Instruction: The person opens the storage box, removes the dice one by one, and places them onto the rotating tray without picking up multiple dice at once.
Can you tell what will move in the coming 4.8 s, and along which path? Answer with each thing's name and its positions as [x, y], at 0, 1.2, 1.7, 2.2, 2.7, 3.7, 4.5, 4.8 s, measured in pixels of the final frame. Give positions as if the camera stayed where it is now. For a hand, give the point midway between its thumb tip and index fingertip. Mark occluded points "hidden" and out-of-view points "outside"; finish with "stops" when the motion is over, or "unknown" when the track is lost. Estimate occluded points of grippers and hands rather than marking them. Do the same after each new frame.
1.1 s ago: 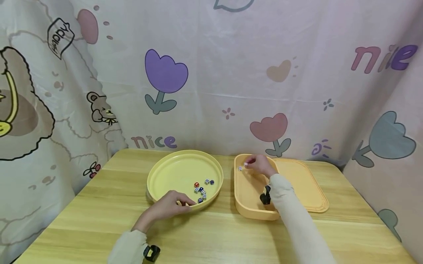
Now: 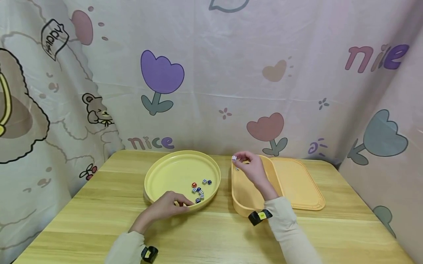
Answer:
small white die: [234, 158] [211, 175] [210, 178] [206, 191] stops
right hand: [229, 160] [206, 178] [205, 180] [206, 178] [207, 176] [234, 157] [236, 169] [234, 171]

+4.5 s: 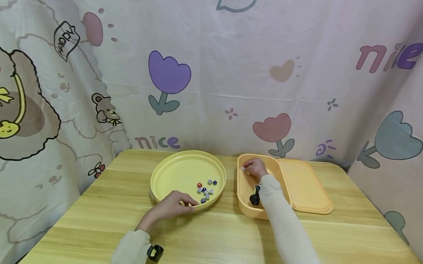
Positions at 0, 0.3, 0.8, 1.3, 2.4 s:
small white die: [243, 168] [242, 169] [245, 163] [248, 156] hidden
right hand: [241, 170] [240, 171] [241, 169] [245, 159] unknown

